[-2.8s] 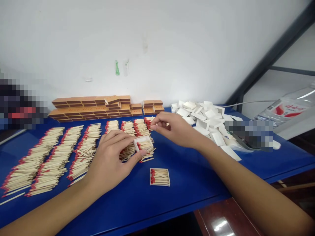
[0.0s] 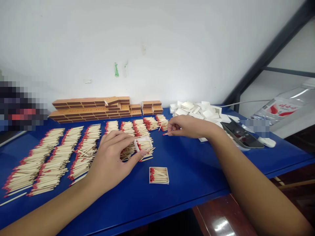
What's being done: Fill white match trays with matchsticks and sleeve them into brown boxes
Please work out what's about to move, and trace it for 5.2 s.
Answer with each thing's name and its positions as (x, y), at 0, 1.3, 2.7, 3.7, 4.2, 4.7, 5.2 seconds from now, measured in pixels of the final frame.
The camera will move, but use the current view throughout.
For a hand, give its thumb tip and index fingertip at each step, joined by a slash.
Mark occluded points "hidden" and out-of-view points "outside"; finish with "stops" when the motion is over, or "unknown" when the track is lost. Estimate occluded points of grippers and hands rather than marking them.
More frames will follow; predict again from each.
left hand: (145, 151)/(139, 143) (145, 151)/(139, 144) (147, 154)/(143, 145) (148, 155)/(146, 144) (148, 156)/(147, 146) (149, 155)/(146, 145) (146, 151)/(140, 144)
right hand: (169, 134)/(171, 135) (164, 135)/(167, 137) (150, 141)/(152, 143) (146, 144)/(148, 141) (145, 152)/(144, 143) (147, 142)/(151, 142) (172, 131)/(172, 132)

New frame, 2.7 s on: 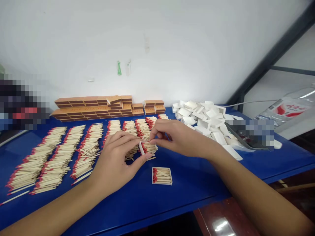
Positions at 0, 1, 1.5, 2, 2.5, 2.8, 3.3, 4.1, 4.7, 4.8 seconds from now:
right hand: (153, 140)/(155, 143) (150, 143)/(152, 140) (149, 151)/(148, 143) (151, 141)/(155, 142) (175, 130)/(174, 131) (174, 133)/(175, 133) (175, 133)/(175, 133) (153, 140)/(157, 141) (172, 128)/(173, 129) (173, 131)/(173, 131)

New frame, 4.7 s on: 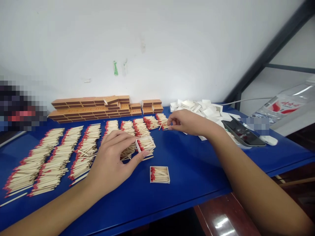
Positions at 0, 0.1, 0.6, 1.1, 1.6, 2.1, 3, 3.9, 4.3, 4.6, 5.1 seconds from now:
right hand: (170, 128)/(171, 128) (171, 130)/(171, 130) (172, 129)/(170, 131) (172, 130)/(171, 131) (148, 140)/(150, 143) (160, 128)/(158, 129) (161, 128)/(161, 131) (151, 136)/(152, 138) (152, 130)/(153, 134) (151, 136)/(157, 139) (148, 141)/(159, 142)

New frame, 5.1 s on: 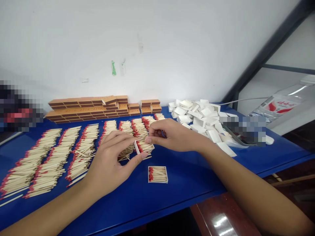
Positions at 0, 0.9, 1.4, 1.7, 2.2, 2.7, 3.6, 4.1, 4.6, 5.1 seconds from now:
left hand: (146, 152)/(143, 142) (145, 150)/(138, 143) (145, 150)/(139, 143) (144, 150)/(142, 141) (145, 151)/(142, 143) (144, 148)/(137, 145) (144, 150)/(140, 142) stops
right hand: (146, 141)/(157, 142) (173, 130)/(172, 129) (166, 132)/(170, 132) (148, 135)/(151, 138) (144, 142)/(145, 143) (169, 126)/(168, 125) (151, 135)/(153, 136) (147, 143)/(150, 142) (167, 129)/(167, 129) (168, 130)/(170, 130)

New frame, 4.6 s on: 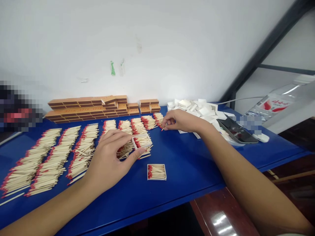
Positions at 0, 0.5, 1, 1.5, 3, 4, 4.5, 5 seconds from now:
white match tray: (142, 142) (142, 142) (141, 142) (143, 144) (142, 142) (140, 127) (145, 118) (144, 115)
brown matchbox sleeve: (108, 100) (108, 100) (108, 100) (108, 100) (108, 100) (108, 100) (106, 100) (124, 117)
left hand: (144, 148)/(138, 142) (143, 148)/(138, 141) (144, 148)/(138, 143) (145, 150)/(142, 142) (143, 149)/(141, 140) (126, 124)/(120, 113) (112, 101)/(104, 103) (125, 125)/(117, 117)
right hand: (166, 129)/(165, 129) (167, 130)/(168, 130) (165, 129)/(166, 129) (143, 143)/(146, 142) (142, 137)/(142, 133) (142, 134)/(141, 124) (146, 123)/(147, 115) (145, 121)/(149, 114)

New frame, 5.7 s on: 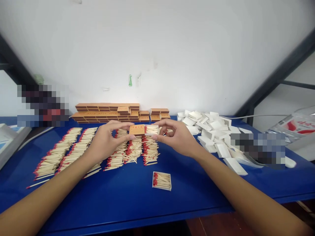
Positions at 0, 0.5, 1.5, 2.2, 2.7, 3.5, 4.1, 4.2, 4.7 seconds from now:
white match tray: (152, 130) (151, 132) (145, 132) (150, 126) (153, 114) (153, 115) hidden hidden hidden
white match tray: (162, 181) (162, 181) (162, 181) (162, 181) (162, 181) (162, 181) (160, 180) (161, 175) (158, 129)
brown matchbox sleeve: (137, 130) (139, 132) (142, 133) (149, 125) (155, 114) (154, 114) (159, 111) stops
left hand: (137, 135)/(133, 125) (138, 138)/(135, 126) (142, 141)/(137, 130) (140, 137)/(136, 123) (134, 133)/(134, 130) (134, 133)/(134, 132) (135, 135)/(136, 133) (131, 131)/(132, 128) (123, 113)/(120, 110)
right hand: (152, 137)/(153, 127) (152, 139)/(152, 127) (145, 141)/(148, 122) (155, 130)/(152, 120) (157, 119)/(156, 115) (157, 116)/(153, 116) (166, 194)/(165, 174) (167, 184)/(166, 170) (159, 135)/(162, 129)

